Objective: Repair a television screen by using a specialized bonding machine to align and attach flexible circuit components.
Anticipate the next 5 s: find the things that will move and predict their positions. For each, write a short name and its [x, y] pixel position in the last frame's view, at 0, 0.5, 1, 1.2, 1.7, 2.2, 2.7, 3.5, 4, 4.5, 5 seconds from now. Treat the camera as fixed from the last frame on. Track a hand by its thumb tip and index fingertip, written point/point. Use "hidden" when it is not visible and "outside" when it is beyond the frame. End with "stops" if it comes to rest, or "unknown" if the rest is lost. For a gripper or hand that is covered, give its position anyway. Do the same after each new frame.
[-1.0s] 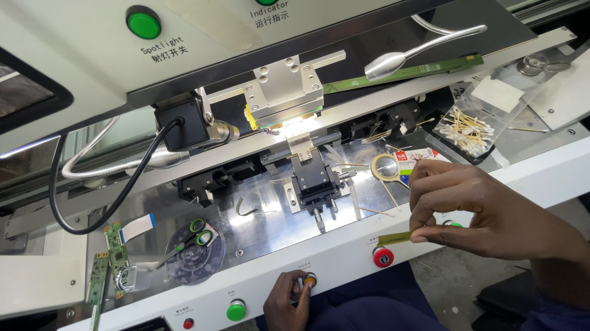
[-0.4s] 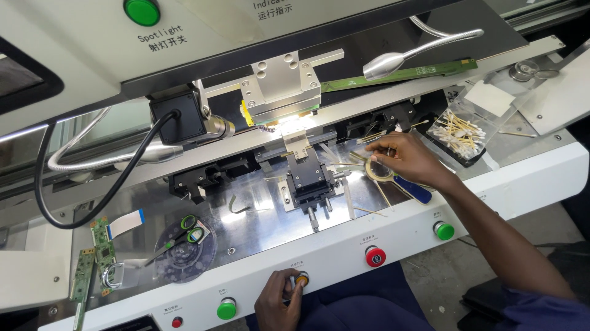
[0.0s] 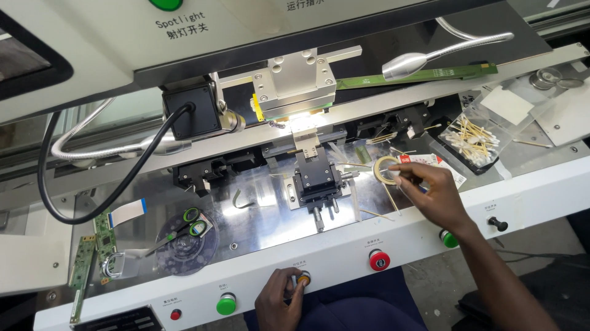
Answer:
black alignment fixture with hinged clamp: [315, 174] [315, 174] [315, 174] [315, 174] [320, 182] [322, 182] [324, 178] [325, 181] [312, 185] [303, 183] [303, 183]
wooden cotton swab: hidden hidden hidden hidden hidden hidden hidden hidden hidden [466, 118] [508, 114]
left hand: [303, 277]/[301, 274] [309, 281]/[307, 279] [310, 283]/[307, 279] [302, 258]/[304, 259] [298, 158]/[315, 167] [303, 152]/[311, 172] [310, 185]/[316, 197] [315, 202]/[329, 193] [305, 203]/[316, 194] [269, 242]/[273, 231] [265, 245]/[270, 234]
right hand: [396, 181]/[390, 166] [401, 221]/[396, 215] [404, 200]/[397, 194] [362, 168]/[350, 167] [320, 151]/[320, 168] [319, 150]/[324, 162] [341, 180]/[341, 188] [381, 183]/[375, 181] [475, 111]/[472, 108] [470, 121]/[467, 125] [499, 113]/[499, 111]

